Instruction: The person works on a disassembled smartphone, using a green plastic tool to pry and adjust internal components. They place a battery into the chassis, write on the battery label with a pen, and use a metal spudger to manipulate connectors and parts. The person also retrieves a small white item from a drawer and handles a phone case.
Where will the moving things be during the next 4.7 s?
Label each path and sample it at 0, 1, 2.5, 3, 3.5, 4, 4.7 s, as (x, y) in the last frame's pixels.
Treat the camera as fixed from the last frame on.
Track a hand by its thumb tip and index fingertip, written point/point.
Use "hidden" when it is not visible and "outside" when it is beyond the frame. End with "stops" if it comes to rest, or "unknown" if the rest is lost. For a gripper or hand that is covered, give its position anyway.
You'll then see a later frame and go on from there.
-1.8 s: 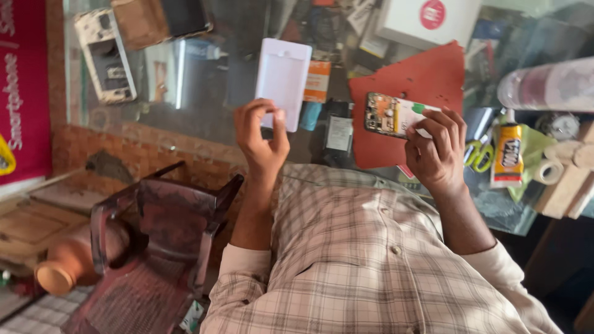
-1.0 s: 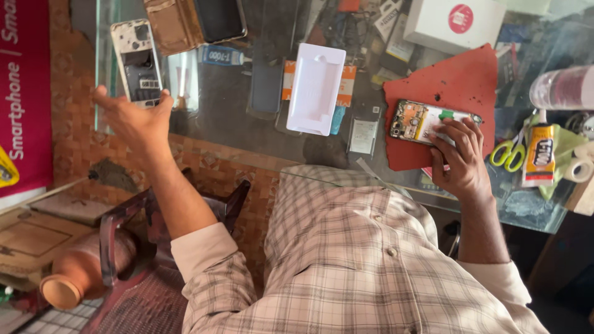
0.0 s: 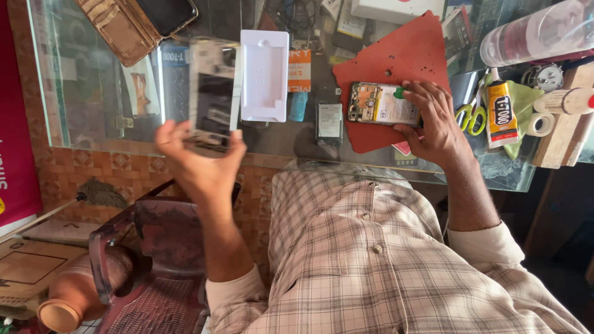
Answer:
opened smartphone with battery: (388, 104) (392, 107) (391, 124) (401, 135) (402, 138) (405, 144) (394, 163)
gold phone housing frame: (213, 96) (311, 61) (290, 68) stops
dark phone back cover: (213, 102) (309, 67) (293, 74) stops
left hand: (234, 134)/(172, 124) (330, 92)/(292, 63) (379, 142)/(378, 122) (388, 147)/(386, 129) (388, 146)/(385, 128) (389, 147)/(387, 130) (365, 232)/(359, 232)
right hand: (395, 127)/(408, 91) (469, 119)/(470, 115) (370, 153)/(382, 131) (377, 162)/(382, 153) (389, 160)/(395, 158) (382, 162)/(367, 173) (361, 251)/(374, 259)

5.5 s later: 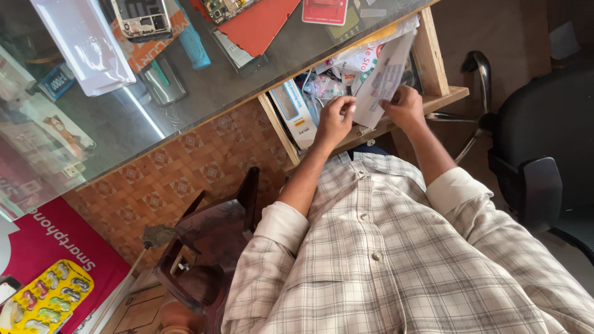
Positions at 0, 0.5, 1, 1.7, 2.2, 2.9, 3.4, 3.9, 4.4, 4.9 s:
wooden drawer: (364, 97) (364, 97) (364, 97) (364, 97) (370, 67) hidden hidden hidden hidden hidden
white sticker sheet: (384, 80) (396, 61) (391, 59) (387, 63) (384, 35) hidden hidden hidden hidden hidden
small white sticker: hidden hidden hidden (347, 94) (262, 82) (225, 49) (221, 53) (205, 36) outside outside
left hand: (360, 95)/(361, 88) (390, 91)/(392, 75) (386, 77)/(385, 73) (346, 96)/(347, 90) (251, 78)/(258, 69) (214, 34)/(221, 40) (210, 39)/(217, 43) (190, 7)/(205, 24) outside outside
right hand: (370, 94)/(383, 84) (372, 90)/(369, 76) (371, 96)/(370, 80) (332, 63)/(338, 31) (375, 78)/(364, 77) outside outside (299, 81)/(298, 78) outside outside

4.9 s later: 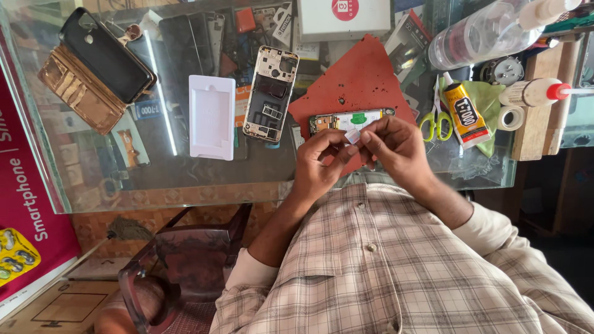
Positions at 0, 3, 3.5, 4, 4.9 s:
opened smartphone with battery: (349, 122) (368, 129) (376, 130) (378, 138) (364, 130)
small white sticker: (353, 135) hidden hidden hidden (366, 136)
black pen: hidden hidden hidden (421, 167) (403, 127)
left hand: (354, 150)/(350, 142) (387, 154)/(384, 131) (385, 150)/(390, 131) (392, 179)/(384, 145) (324, 155)/(326, 179)

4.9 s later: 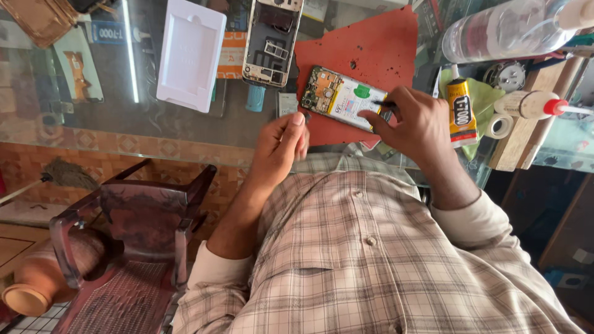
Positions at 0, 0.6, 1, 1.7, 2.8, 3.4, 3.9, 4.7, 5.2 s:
black pen: (388, 105) (382, 95) (395, 72) (402, 122) stops
left hand: (300, 119)/(297, 147) (341, 136)/(330, 135) (339, 138)/(328, 137) (340, 130)/(328, 131) stops
right hand: (360, 117)/(390, 111) (356, 109)/(385, 107) (387, 92)/(396, 75) (365, 113)/(370, 109) stops

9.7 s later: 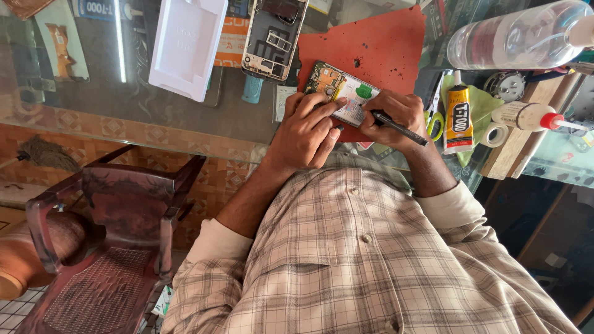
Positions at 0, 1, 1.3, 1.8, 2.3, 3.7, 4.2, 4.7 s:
gold phone housing frame: (275, 33) (275, 33) (275, 33) (275, 33) (275, 33) (268, 19) (309, 36) (356, 91)
black pen: (397, 128) (428, 160) (425, 175) (420, 192) outside hidden hidden hidden
left hand: (337, 130)/(326, 131) (360, 145)/(354, 130) (377, 169)/(368, 153) (382, 177)/(369, 166) (373, 145)/(373, 80) (282, 61)/(237, 9) (298, 100)/(269, 47) (295, 110)/(278, 61)
right hand: (368, 110)/(371, 108) (419, 152)/(390, 148) (414, 165)/(393, 158) (406, 180)/(392, 169) outside (523, 112)/(547, 95) (325, 133)/(344, 79) (369, 129)/(402, 78)

